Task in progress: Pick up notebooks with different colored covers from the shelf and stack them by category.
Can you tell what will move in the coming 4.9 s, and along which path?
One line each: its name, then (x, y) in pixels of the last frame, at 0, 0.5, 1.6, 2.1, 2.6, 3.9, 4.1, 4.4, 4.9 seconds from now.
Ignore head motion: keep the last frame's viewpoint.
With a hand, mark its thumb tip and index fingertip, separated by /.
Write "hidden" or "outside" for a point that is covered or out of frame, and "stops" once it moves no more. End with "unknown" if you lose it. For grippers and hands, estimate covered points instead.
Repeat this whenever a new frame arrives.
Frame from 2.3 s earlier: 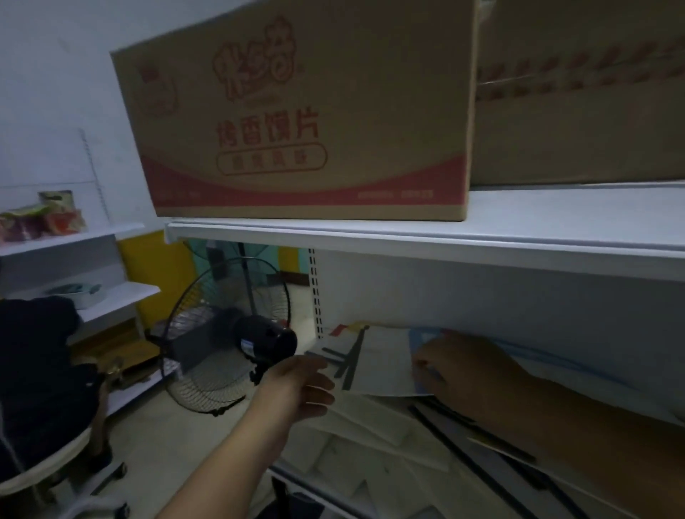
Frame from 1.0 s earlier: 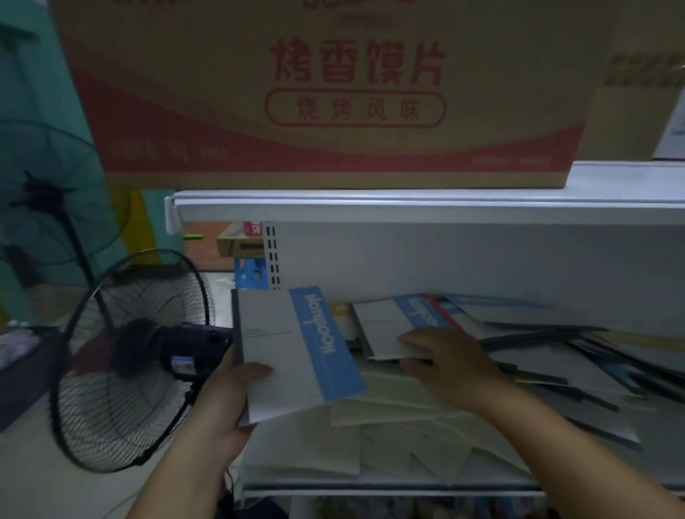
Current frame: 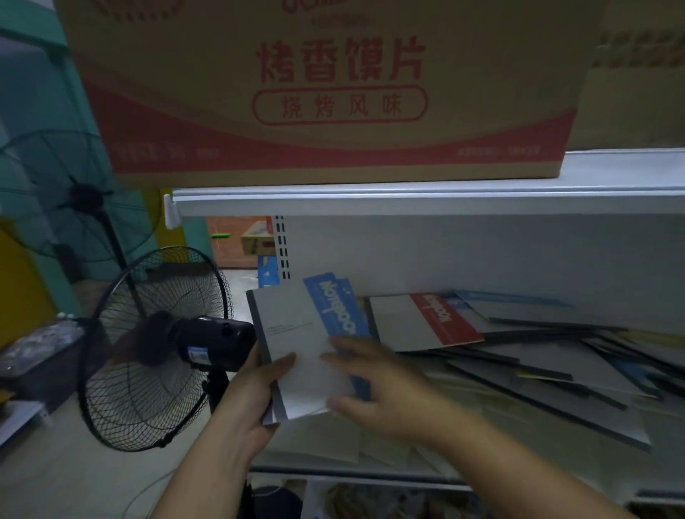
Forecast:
blue-striped notebook: (312, 345) (282, 364) hidden hidden hidden hidden hidden hidden hidden
red-striped notebook: (422, 321) (392, 306) outside outside outside outside outside outside outside
left hand: (301, 359)/(296, 327) (276, 371)/(267, 328) outside outside outside outside outside outside outside
right hand: (326, 388)/(316, 339) (426, 323)/(407, 306) outside outside outside outside outside outside outside

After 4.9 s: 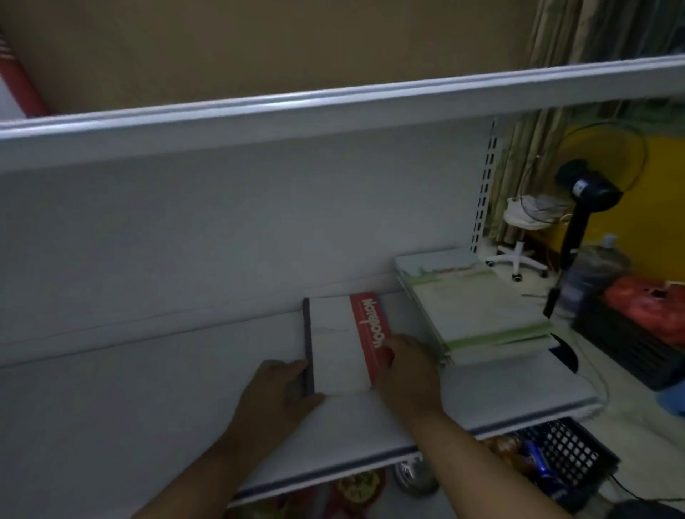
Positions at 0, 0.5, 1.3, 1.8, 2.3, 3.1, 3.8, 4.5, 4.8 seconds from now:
left hand: (328, 382)/(318, 357) (329, 391)/(320, 359) outside outside outside outside outside outside outside
right hand: (386, 358)/(377, 354) (382, 357)/(383, 363) outside outside outside outside outside outside outside

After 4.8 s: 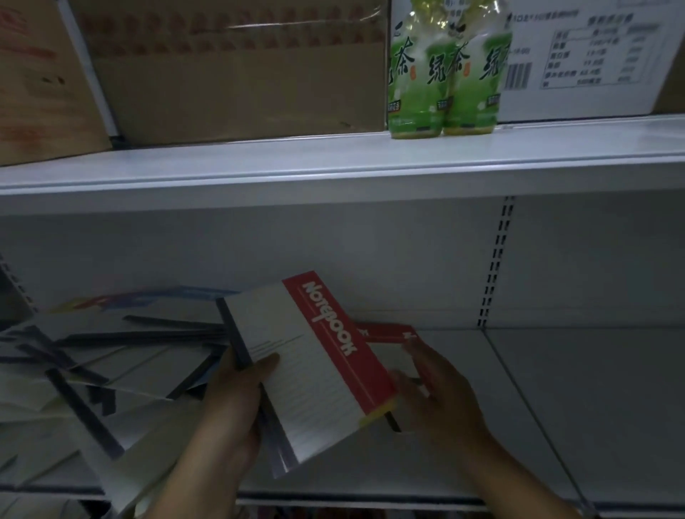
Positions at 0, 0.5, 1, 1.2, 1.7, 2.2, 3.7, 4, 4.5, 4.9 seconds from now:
yellow-striped notebook: (375, 415) (391, 449) (456, 493) (498, 504) hidden hidden hidden hidden hidden hidden
red-striped notebook: (307, 366) (337, 382) (380, 408) (436, 426) outside outside hidden hidden hidden hidden
red-striped notebook: (401, 358) (436, 378) (511, 389) (602, 389) outside outside outside outside outside outside
left hand: (282, 352)/(272, 323) (300, 351)/(297, 324) (344, 377)/(348, 344) (394, 393)/(397, 361) outside outside outside outside outside outside/(668, 334)
right hand: (383, 370)/(394, 333) (442, 409)/(426, 378) (531, 400)/(518, 365) (654, 426)/(621, 416) outside outside outside outside outside outside

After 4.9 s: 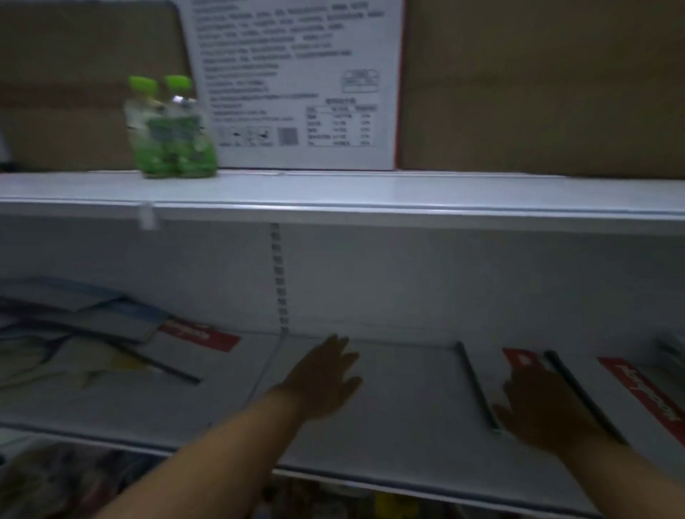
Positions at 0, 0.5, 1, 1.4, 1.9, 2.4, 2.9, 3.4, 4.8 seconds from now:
blue-striped notebook: hidden (52, 295) (52, 295) (52, 295) (39, 284) outside outside outside outside
blue-striped notebook: hidden hidden hidden hidden hidden hidden (66, 313) (43, 295) outside
left hand: (359, 370)/(357, 340) (38, 358)/(47, 327) outside outside outside outside outside outside outside
right hand: (483, 390)/(525, 413) (154, 389)/(156, 357) (100, 376)/(111, 345) (56, 315)/(58, 290) (64, 288)/(69, 290) (4, 298)/(4, 287) (78, 322)/(88, 326) (37, 309)/(36, 306) outside/(11, 298)

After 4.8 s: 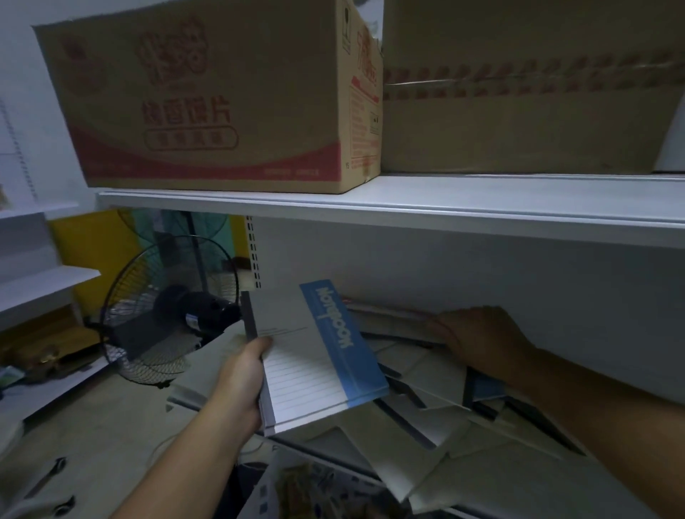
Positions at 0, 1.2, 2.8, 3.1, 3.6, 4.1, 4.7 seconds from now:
blue-striped notebook: (319, 415) outside hidden hidden hidden hidden hidden
blue-striped notebook: (310, 351) outside hidden hidden hidden hidden hidden
blue-striped notebook: (394, 318) outside outside outside outside hidden hidden
left hand: (273, 337)/(288, 345) outside outside outside unknown
right hand: (430, 312)/(445, 336) outside outside outside unknown

